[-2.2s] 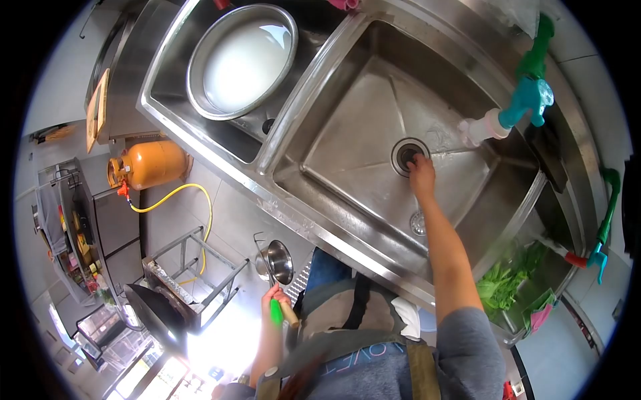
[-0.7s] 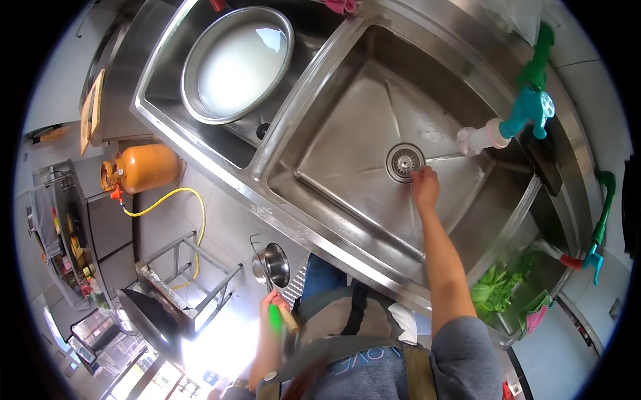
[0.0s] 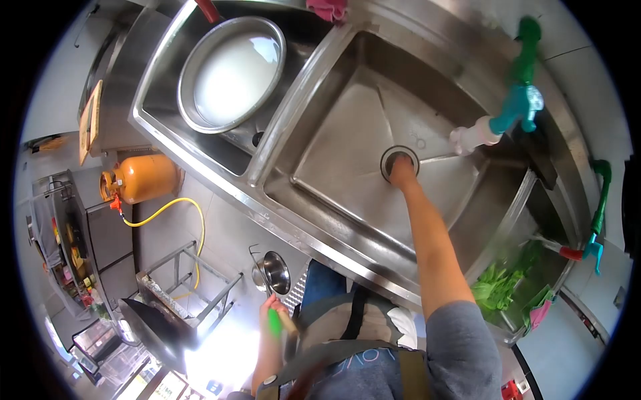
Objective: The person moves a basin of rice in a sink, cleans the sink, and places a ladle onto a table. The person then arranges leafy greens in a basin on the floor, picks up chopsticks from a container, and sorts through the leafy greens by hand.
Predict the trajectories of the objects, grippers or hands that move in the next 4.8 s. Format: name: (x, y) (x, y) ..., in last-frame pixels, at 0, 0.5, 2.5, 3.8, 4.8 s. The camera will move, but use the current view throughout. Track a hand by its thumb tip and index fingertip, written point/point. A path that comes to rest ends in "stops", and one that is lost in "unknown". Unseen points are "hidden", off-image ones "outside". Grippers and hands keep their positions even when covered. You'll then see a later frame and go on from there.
steel ladle with green handle: (272, 282) (271, 285) (297, 368) outside outside
metal hook with wooden handle: (270, 291) (269, 295) (292, 369) hidden outside
round metal sink strainer: (400, 162) (422, 213) hidden hidden hidden
left hand: (273, 294)/(271, 304) (269, 291)/(266, 301) (298, 367)/(303, 371) outside outside
right hand: (395, 169)/(398, 162) (542, 97)/(549, 109) (226, 364)/(228, 354) outside (222, 385)/(221, 381)

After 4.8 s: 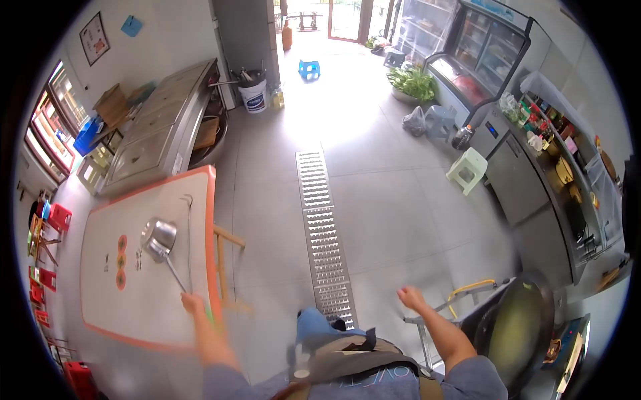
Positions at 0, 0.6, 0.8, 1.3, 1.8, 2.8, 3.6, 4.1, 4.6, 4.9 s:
steel ladle with green handle: (168, 256) (161, 217) (172, 191) hidden hidden hidden hidden hidden hidden hidden
metal hook with wooden handle: (189, 250) (188, 218) hidden hidden hidden hidden hidden hidden hidden hidden
bunch of leafy greens: hidden hidden hidden hidden hidden (427, 60) (428, 74) stops
left hand: (192, 292)/(184, 295) (191, 244)/(170, 244) (212, 201)/(196, 195) (297, 128)/(285, 127) (343, 69)/(337, 70) (388, 53)/(385, 55) (430, 76)/(423, 79) stops
right hand: (397, 292)/(401, 295) (401, 226)/(405, 232) (423, 230)/(425, 236) (421, 111)/(423, 114) (436, 127)/(439, 134) (441, 70)/(446, 74) (427, 83)/(432, 88) (425, 78)/(426, 79) stops

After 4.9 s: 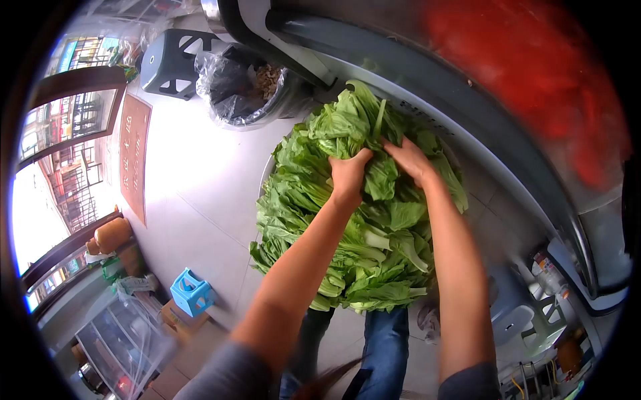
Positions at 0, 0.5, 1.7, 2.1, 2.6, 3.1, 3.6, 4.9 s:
large steel basin of leafy greens: (356, 207) (356, 207) (356, 207) (364, 217) (346, 257) (347, 313) (363, 340) (403, 365)
bunch of leafy greens: (356, 130) (334, 212) (316, 224) (320, 228) (347, 326) (336, 375) (362, 391) outside
left hand: (369, 151)/(351, 146) (352, 272)/(321, 242) (328, 257)/(285, 243) (324, 255)/(291, 239) (336, 334)/(321, 330) (337, 375)/(320, 376) (363, 389)/(351, 392) outside
right hand: (382, 137)/(391, 130) (369, 246)/(383, 216) (410, 311)/(419, 309) (400, 298)/(405, 294) (350, 332)/(355, 328) (377, 360)/(379, 356) (392, 374)/(394, 370) (436, 388)/(437, 385)

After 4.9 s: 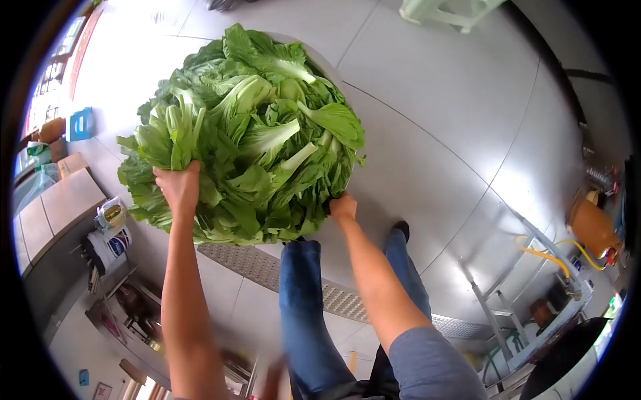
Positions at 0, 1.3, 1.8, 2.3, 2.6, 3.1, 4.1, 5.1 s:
large steel basin of leafy greens: (248, 140) (395, 212) (393, 238) stops
bunch of leafy greens: (174, 135) (411, 261) (419, 282) (395, 309) (390, 320) (383, 328) hidden hidden
left hand: (205, 169)/(168, 170) (425, 291)/(385, 284) (420, 306)/(401, 283) (391, 339)/(381, 316) (400, 345)/(353, 325) (400, 355)/(347, 338) outside outside
right hand: (344, 204)/(347, 199) (455, 286)/(459, 284) (425, 344)/(454, 325) (398, 343)/(424, 323) (400, 360)/(433, 337) (414, 366)/(446, 344) outside outside

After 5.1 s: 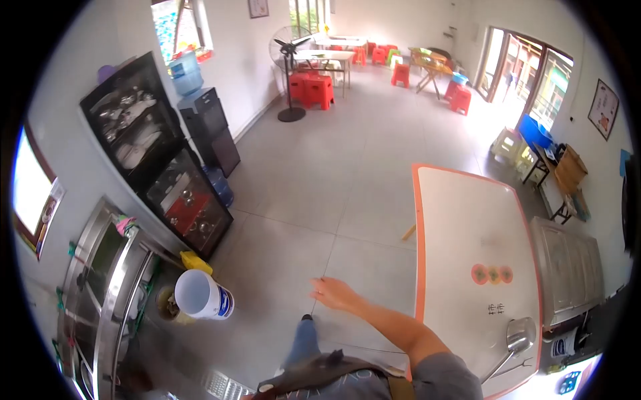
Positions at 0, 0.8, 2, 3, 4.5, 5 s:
left hand: (261, 379)/(257, 377) (297, 206)/(296, 206) (415, 130)/(414, 130) (504, 156)/(503, 156) (544, 172)/(543, 173) (583, 175)/(582, 178)
right hand: (313, 299)/(317, 292) (378, 166)/(380, 166) (487, 135)/(489, 137) (575, 183)/(575, 184) (589, 201)/(590, 202) (576, 175)/(575, 175)

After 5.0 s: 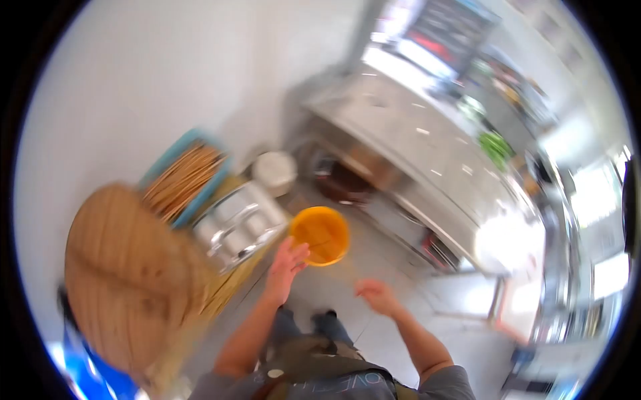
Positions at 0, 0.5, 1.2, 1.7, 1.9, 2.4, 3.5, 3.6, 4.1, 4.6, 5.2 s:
pair of wooden chopsticks: (351, 278) (472, 391) outside (545, 374) (553, 353) (551, 346) (566, 260) (566, 251) (559, 211) (547, 193) (532, 175)
left hand: (283, 251)/(301, 248) (475, 349)/(472, 359) (518, 380)/(514, 385) (525, 364)/(524, 366) (526, 351)/(525, 353) (543, 328)/(542, 330) (541, 261)/(540, 263) (536, 260)/(535, 261) (535, 227)/(534, 228) (526, 200)/(525, 201) (520, 174)/(516, 180)
right hand: (359, 288)/(357, 295) (477, 398)/(478, 392) outside (546, 380)/(545, 379) (553, 360)/(553, 359) (552, 352)/(551, 351) (569, 266)/(568, 265) (570, 253)/(569, 253) (559, 203)/(557, 204) (540, 212)/(540, 213) (527, 165)/(527, 166)

